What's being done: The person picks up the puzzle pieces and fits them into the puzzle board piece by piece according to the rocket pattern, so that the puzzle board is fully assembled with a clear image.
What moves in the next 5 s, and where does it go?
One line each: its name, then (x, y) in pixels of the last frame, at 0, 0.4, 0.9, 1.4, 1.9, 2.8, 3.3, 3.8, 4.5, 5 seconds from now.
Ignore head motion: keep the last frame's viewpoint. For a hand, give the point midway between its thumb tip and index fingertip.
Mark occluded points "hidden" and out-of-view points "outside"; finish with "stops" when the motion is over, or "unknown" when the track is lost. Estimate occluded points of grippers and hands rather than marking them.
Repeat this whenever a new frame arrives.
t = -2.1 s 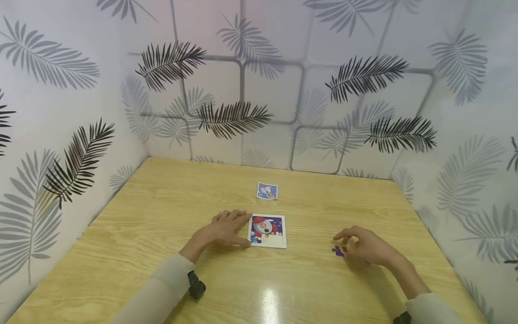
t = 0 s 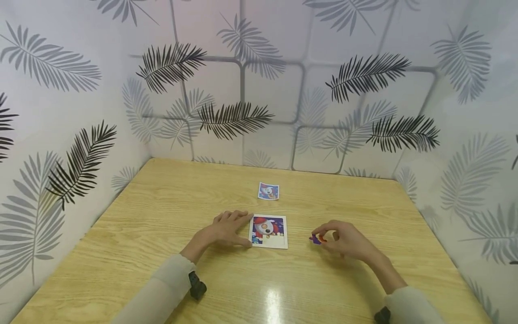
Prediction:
purple and red puzzle piece: (317, 239) (306, 235) (292, 234) (278, 236) (270, 238) stops
right hand: (314, 234) (303, 231) (290, 229) (277, 232) (269, 234) (268, 235) (267, 236) (269, 236) (268, 236) (271, 229)

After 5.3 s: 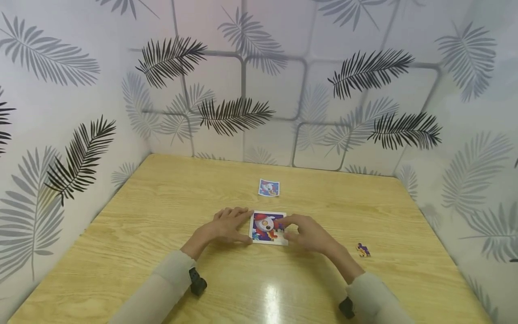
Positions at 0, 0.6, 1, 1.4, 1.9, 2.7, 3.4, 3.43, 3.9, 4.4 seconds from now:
purple and orange puzzle piece: (363, 250) (363, 250) (363, 250) (363, 250) (363, 250) (363, 250) (353, 246) (353, 246) (342, 241) (326, 235)
right hand: (280, 224) (301, 224) (315, 226) (335, 230) (347, 236) (351, 245) (345, 241) (345, 241) (336, 236) (321, 231)

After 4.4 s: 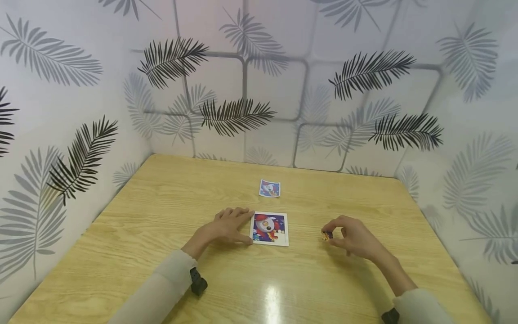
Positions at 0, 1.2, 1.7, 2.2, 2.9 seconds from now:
purple and orange puzzle piece: (327, 236) (292, 233) (282, 236) stops
right hand: (322, 232) (290, 229) (281, 232) stops

